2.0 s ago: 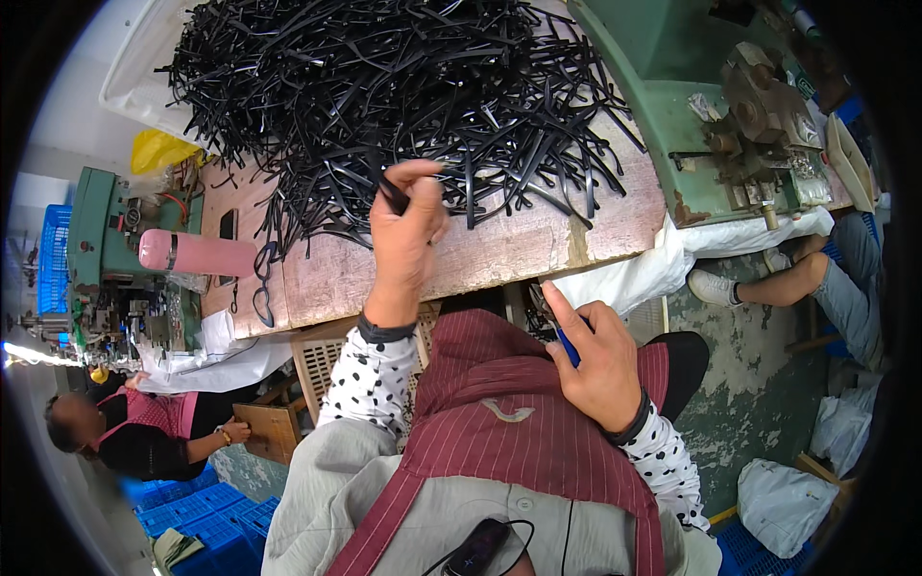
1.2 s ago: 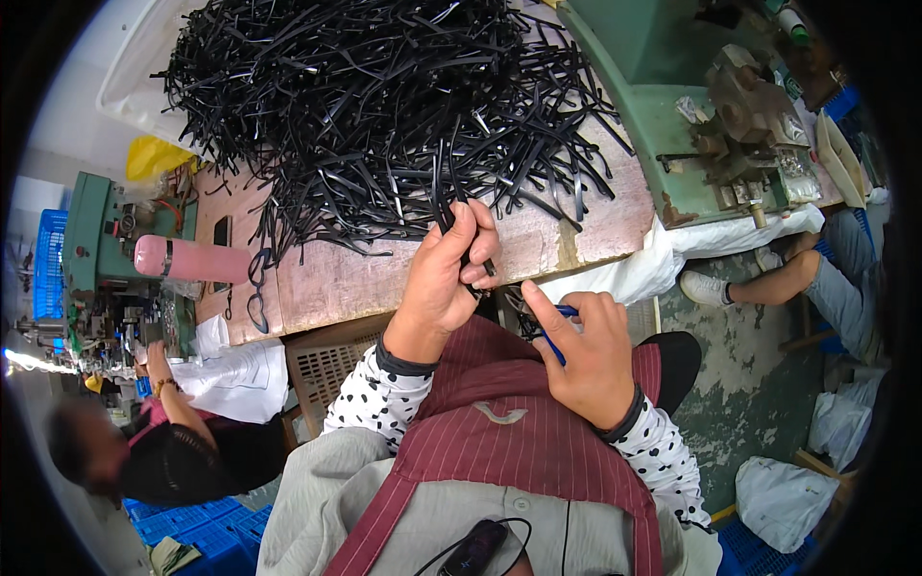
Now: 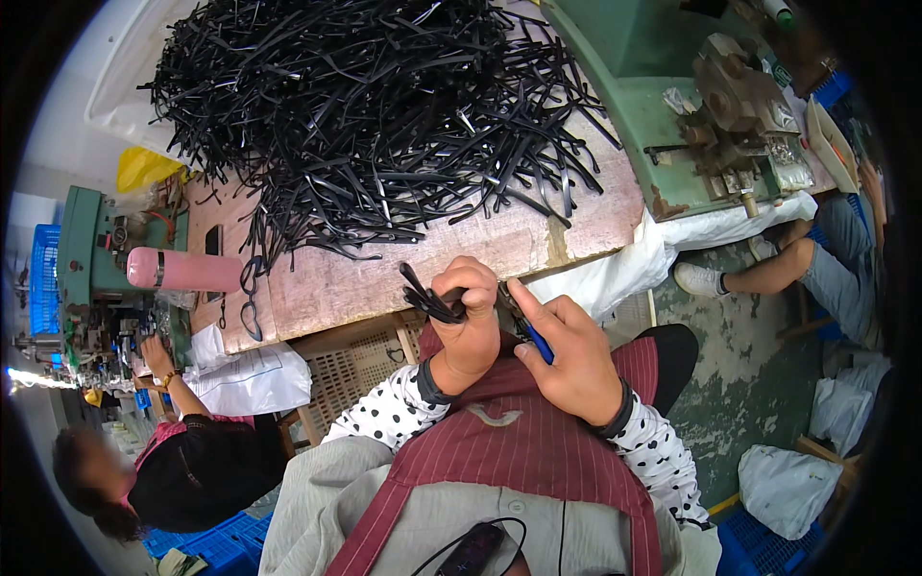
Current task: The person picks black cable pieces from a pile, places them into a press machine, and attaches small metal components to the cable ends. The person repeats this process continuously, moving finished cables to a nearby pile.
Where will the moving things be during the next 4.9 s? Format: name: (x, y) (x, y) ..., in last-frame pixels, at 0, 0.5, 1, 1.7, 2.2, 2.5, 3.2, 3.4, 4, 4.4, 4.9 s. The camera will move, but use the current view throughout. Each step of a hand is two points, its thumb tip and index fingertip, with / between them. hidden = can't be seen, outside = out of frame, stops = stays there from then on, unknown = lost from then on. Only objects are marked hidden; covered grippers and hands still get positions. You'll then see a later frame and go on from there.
blue-handled cutting pliers: (532, 333) (548, 319) (558, 322) (531, 302) (536, 312) (537, 329) (544, 324) (554, 327) (550, 304) (521, 302) (525, 309)
bunch of black plastic temple pieces: (436, 302) (444, 229) (497, 137) (454, 214) (443, 236) (428, 273) (549, 123) (535, 128) (394, 191) (453, 226) (452, 223)
left hand: (482, 289)/(479, 279) (465, 239)/(466, 221) (487, 157)/(479, 139) (445, 203)/(475, 240) (445, 221)/(479, 257) (452, 276)/(480, 278) (529, 128)/(529, 115) (513, 155)/(518, 136) (414, 189)/(432, 208) (424, 199)/(462, 246) (426, 211)/(469, 253)
right hand: (527, 349)/(515, 282) (543, 342)/(537, 275) (551, 345)/(549, 279) (559, 326)/(516, 285) (557, 336)/(519, 289) (535, 345)/(521, 283) (538, 343)/(530, 279) (546, 342)/(539, 279) (546, 325)/(537, 266) (547, 326)/(503, 287) (552, 335)/(508, 289)

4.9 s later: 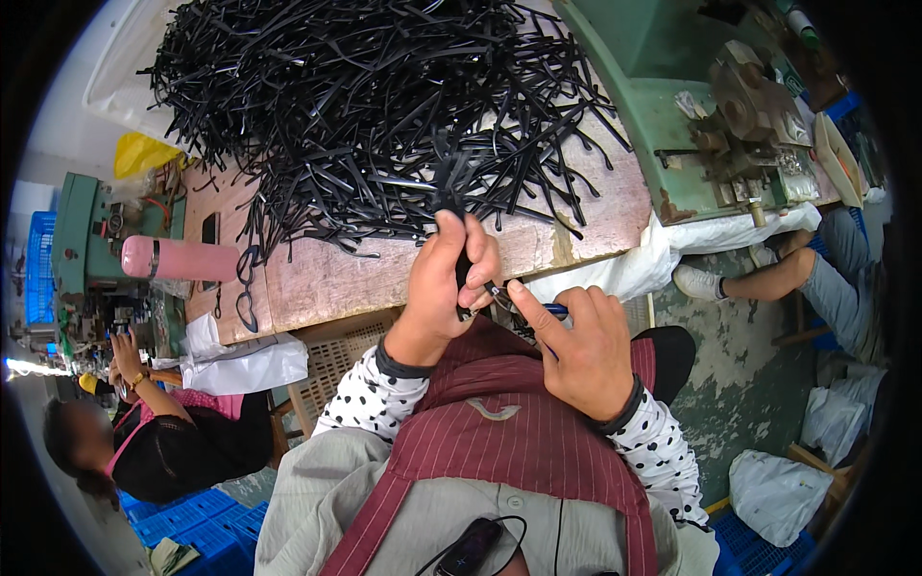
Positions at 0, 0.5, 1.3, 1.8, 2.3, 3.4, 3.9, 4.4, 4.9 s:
blue-handled cutting pliers: (529, 310) (532, 332) (552, 331) (545, 330) (520, 351) (513, 418) (544, 395) (518, 383) (496, 399)
bunch of black plastic temple pieces: (457, 219) (430, 285) (543, 133) (444, 221) (435, 259) (390, 360) (454, 302) hidden hidden
left hand: (431, 206)/(474, 250) (448, 298)/(478, 282) (525, 150)/(516, 141) (471, 232)/(471, 222) (438, 254)/(462, 284) (408, 349)/(437, 361) (490, 318)/(493, 321) (515, 363)/(524, 349) (513, 353)/(521, 341)
right hand: (554, 336)/(513, 289) (528, 345)/(516, 280) (546, 344)/(540, 281) (544, 345)/(535, 286) (542, 369)/(499, 336) (515, 433)/(499, 387) (527, 427)/(530, 358) (505, 406)/(491, 361) (480, 418)/(461, 371)

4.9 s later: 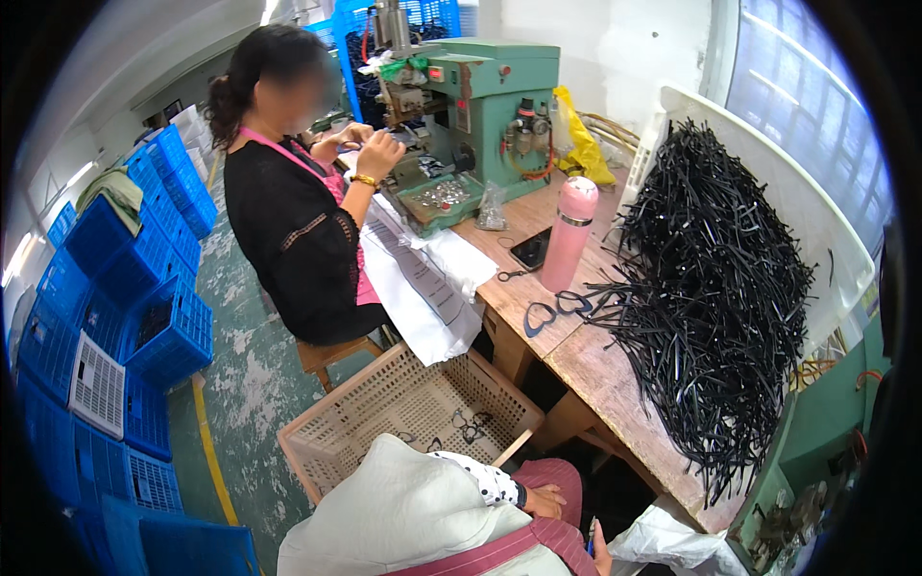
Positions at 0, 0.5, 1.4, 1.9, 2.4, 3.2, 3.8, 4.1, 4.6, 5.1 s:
blue-handled cutting pliers: (592, 540) (608, 550) hidden hidden hidden hidden hidden hidden hidden hidden
left hand: (548, 523)/(557, 523) (531, 523)/(538, 522) (677, 497)/(698, 478) (693, 491)/(710, 484) (692, 550)/(718, 530) outside unknown
right hand: (567, 541)/(593, 508) (590, 558)/(625, 528) (737, 450)/(763, 428) outside outside unknown

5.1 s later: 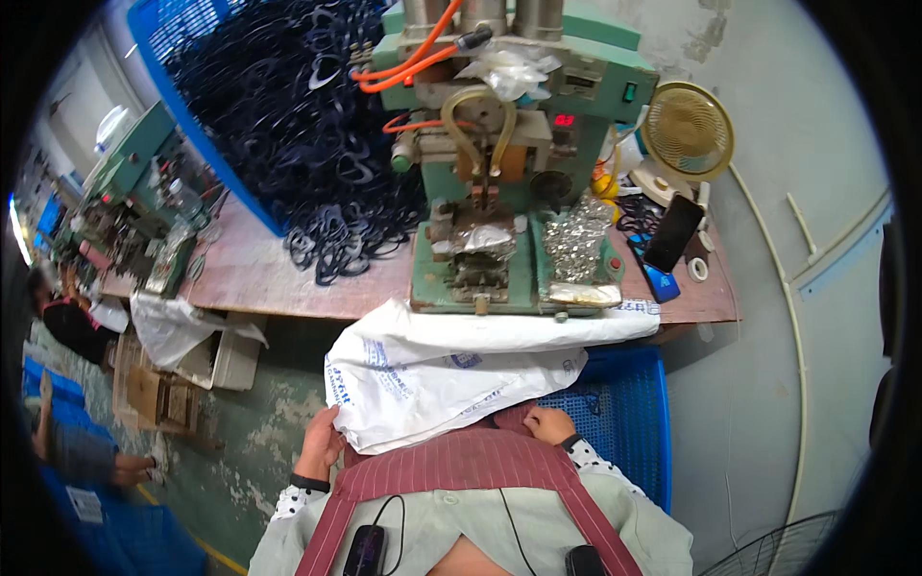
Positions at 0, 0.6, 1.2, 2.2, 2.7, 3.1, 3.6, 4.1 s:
navy heart-shaped eyeglass frame: hidden hidden hidden hidden hidden hidden (333, 221) (354, 272)
left hand: (333, 405)/(343, 402) (375, 458)/(370, 466) (411, 435)/(407, 441) (370, 412)/(366, 395) (402, 388)/(407, 379) (317, 231)/(311, 252) (335, 210)/(330, 224) (371, 267)/(369, 274)
right hand: (523, 420)/(530, 419) (538, 424)/(544, 427) (553, 415)/(558, 417) (486, 409)/(484, 406) (552, 322)/(557, 326) (583, 266)/(596, 267) (591, 263)/(590, 259) (585, 258)/(587, 255)

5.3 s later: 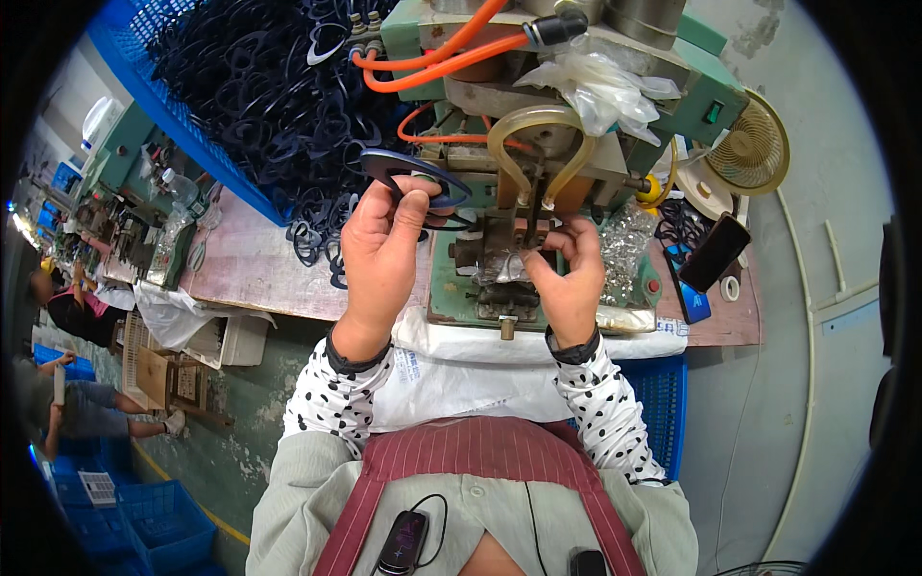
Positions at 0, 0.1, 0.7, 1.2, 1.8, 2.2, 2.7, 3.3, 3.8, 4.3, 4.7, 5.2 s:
navy heart-shaped eyeglass frame: (415, 184) (418, 184) (422, 186) (446, 212) (542, 330) (539, 329) (528, 330) (528, 328) (532, 328) (528, 328) (530, 330) (493, 323)
left hand: (421, 194)/(431, 189) (423, 195)/(433, 190) (428, 197)/(435, 188) (444, 218)/(447, 197) (534, 346)/(553, 331) (535, 344)/(551, 325) (529, 338)/(543, 321) (532, 331)/(541, 313) (536, 337)/(551, 321) (531, 339)/(545, 325) (531, 340)/(544, 326) (501, 330)/(505, 299)
right hand: (524, 253)/(551, 219) (523, 254)/(556, 218) (526, 250)/(565, 213) (523, 249)/(557, 215) (591, 290)/(605, 266) (599, 280)/(607, 272) (589, 278)/(598, 272) (593, 269)/(597, 267) (603, 269)/(606, 264) (650, 201)/(670, 145) (647, 173)/(652, 104) (764, 361)/(771, 356)

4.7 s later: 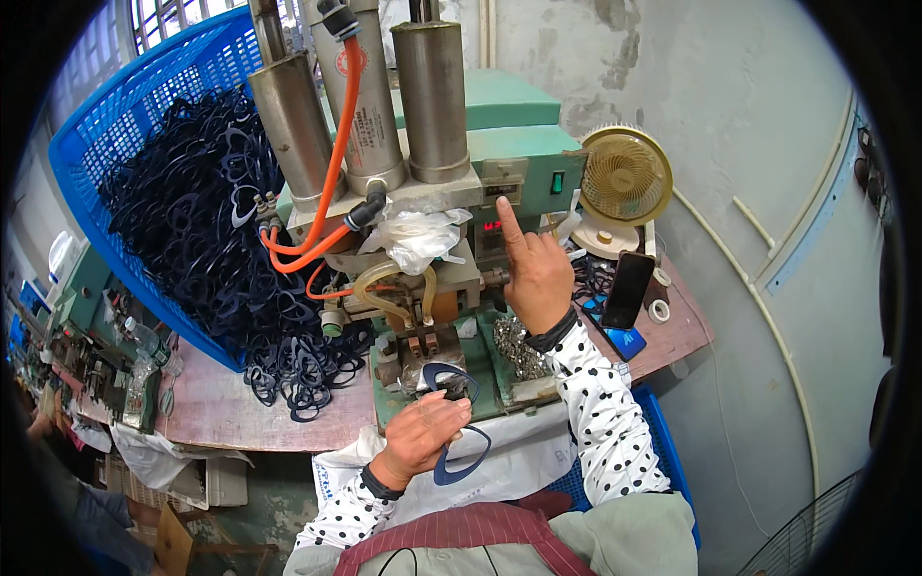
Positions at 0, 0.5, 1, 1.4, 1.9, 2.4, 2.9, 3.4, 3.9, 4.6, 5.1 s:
navy heart-shaped eyeglass frame: (458, 419) (426, 422) (400, 409) (419, 415) (457, 420) stops
left hand: (463, 427)/(468, 412) (434, 426)/(431, 400) (398, 406)/(402, 379) (431, 417)/(432, 403) (461, 426)/(466, 412) (461, 424)/(467, 408) (463, 428)/(471, 413) (464, 427)/(472, 413) (454, 440)/(452, 419) (473, 449)/(471, 424) (474, 448)/(474, 424)
right hand: (521, 255)/(500, 200) (690, 360)/(693, 352) (712, 405)/(713, 399) (655, 387)/(657, 382) (511, 269)/(510, 212) (531, 257)/(507, 200) (555, 341)/(557, 337) (540, 350)/(540, 346) (542, 350)/(539, 344) (462, 367)/(473, 332) (440, 357)/(459, 323)

